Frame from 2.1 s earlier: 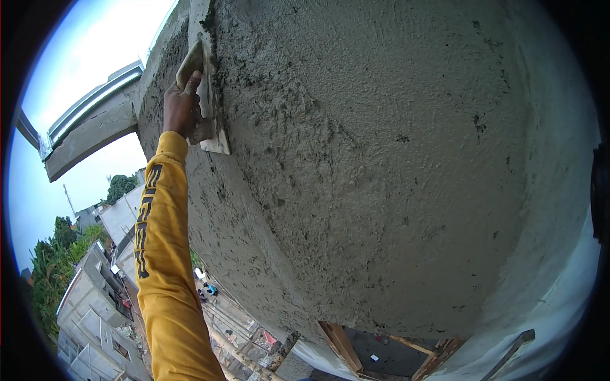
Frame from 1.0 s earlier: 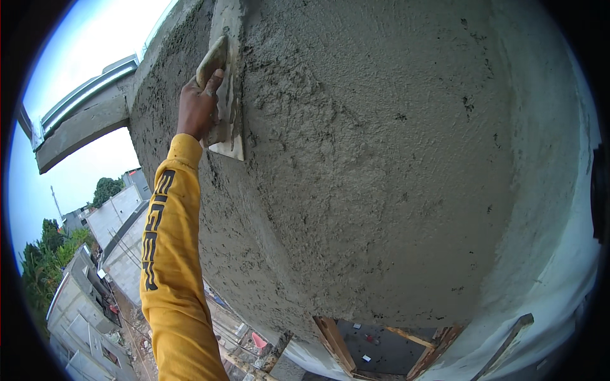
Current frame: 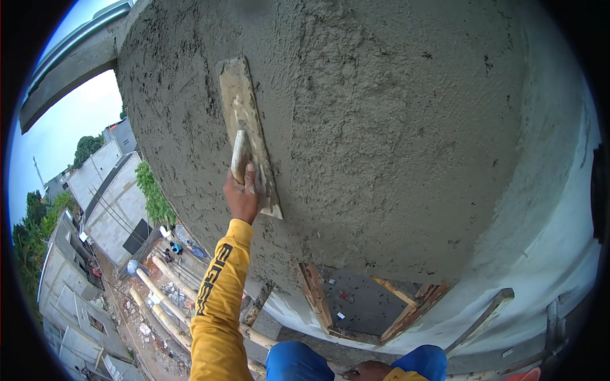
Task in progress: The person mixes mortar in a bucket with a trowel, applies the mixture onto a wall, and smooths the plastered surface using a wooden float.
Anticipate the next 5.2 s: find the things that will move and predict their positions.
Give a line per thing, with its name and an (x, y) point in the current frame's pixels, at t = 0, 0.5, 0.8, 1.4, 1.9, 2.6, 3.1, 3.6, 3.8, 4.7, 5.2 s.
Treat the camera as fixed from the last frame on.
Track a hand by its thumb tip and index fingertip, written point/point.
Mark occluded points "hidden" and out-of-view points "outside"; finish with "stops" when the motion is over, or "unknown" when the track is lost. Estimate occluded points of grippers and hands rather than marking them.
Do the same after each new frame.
wooden plastering float: (248, 138) (258, 169) (273, 199) (256, 159) (268, 179) (288, 157) (233, 2) (282, 36) (288, 58) (316, 179) (341, 251)
left hand: (248, 162)/(240, 158) (266, 200)/(258, 193) (284, 227)/(275, 223) (257, 180)/(249, 173) (272, 202)/(266, 198) (287, 184)/(284, 178) outside/(223, 17) (270, 59)/(257, 57) (274, 91)/(264, 84) (305, 223)/(297, 219) (331, 279)/(323, 272)
right hand: (344, 379)/(351, 375) (346, 380)/(353, 376) (349, 378)/(357, 375) (352, 376)/(359, 374) (359, 379)/(370, 380) (362, 379)/(368, 375) (360, 369)/(364, 368) (355, 369)/(360, 368) (354, 370)/(360, 370) (352, 374)/(357, 373) outside

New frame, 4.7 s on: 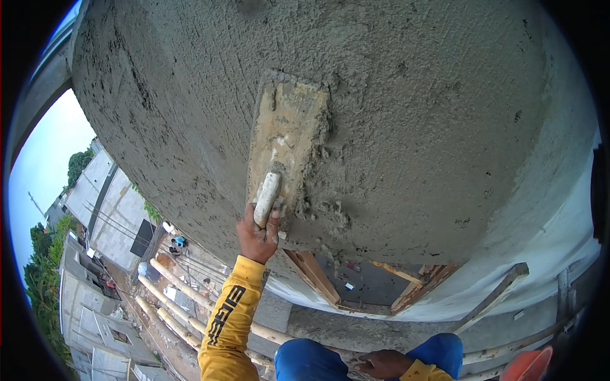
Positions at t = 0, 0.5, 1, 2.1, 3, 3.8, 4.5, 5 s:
wooden plastering float: (282, 155) (332, 230) (349, 310) (519, 175) hidden hidden hidden hidden
left hand: (276, 211)/(268, 206) (324, 264)/(314, 257) (329, 322)/(331, 314) (440, 338)/(439, 314) (416, 325)/(419, 316) (417, 344)/(418, 337) (413, 333)/(415, 332) (414, 335)/(415, 330)
right hand: (356, 369)/(362, 364) (358, 378)/(370, 374) (364, 369)/(377, 367) (494, 275)/(511, 255) unknown

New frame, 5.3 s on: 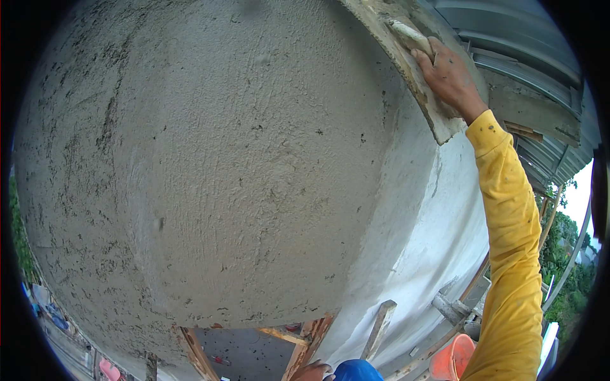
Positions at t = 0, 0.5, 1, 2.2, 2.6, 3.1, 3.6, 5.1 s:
wooden plastering float: (405, 50) (360, 93) (296, 171) (305, 287) (246, 326) (316, 325) (324, 313) (251, 312)
left hand: (331, 376)/(327, 373) (343, 380)/(339, 375) (348, 380)/(344, 376) outside/(347, 380) outside outside outside outside/(345, 380)
right hand: (418, 51)/(428, 46) (366, 96)/(370, 99) (328, 208)/(333, 187) (338, 307)/(335, 293) (284, 344)/(272, 328) (343, 331)/(324, 328) (354, 319)/(333, 316) (284, 328)/(265, 316)

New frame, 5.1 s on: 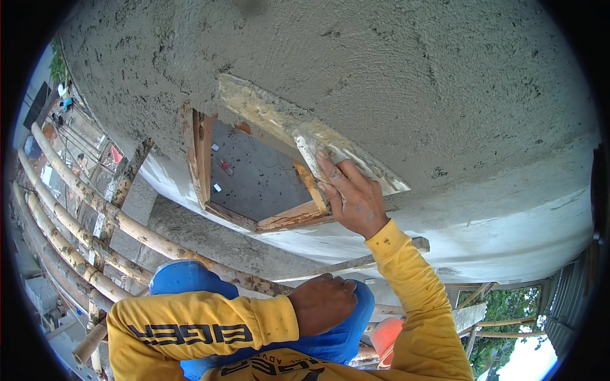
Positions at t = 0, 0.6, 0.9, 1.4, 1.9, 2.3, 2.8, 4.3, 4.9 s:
wooden plastering float: (307, 136) (412, 112) (535, 82) hidden hidden hidden hidden (407, 89) (348, 257)
left hand: (335, 310)/(338, 302) (333, 310)/(337, 299) (331, 300)/(333, 286) (315, 278)/(317, 269) (304, 275)/(307, 265) (309, 277)/(311, 266) (303, 272)/(305, 263) (306, 295)/(306, 284) (304, 295)/(307, 286)
right hand: (330, 186)/(323, 154) (430, 190)/(443, 165) (536, 157)/(554, 139) unknown

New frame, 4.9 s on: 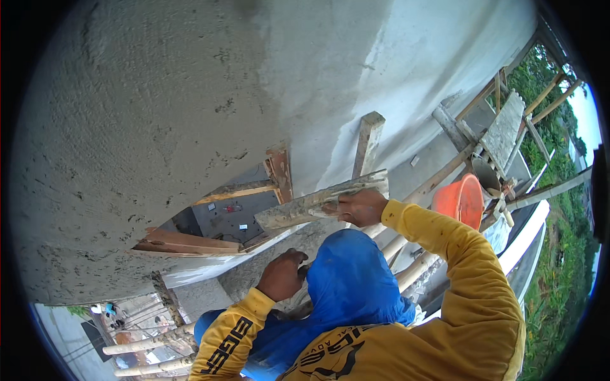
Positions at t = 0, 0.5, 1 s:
wooden plastering float: (322, 202) (314, 229) (276, 250)
left hand: (308, 270)/(307, 259) (321, 249)/(315, 240) (286, 244)/(290, 243)
right hand: (344, 221)/(329, 209) (327, 239)/(326, 237) (386, 235)/(384, 236)

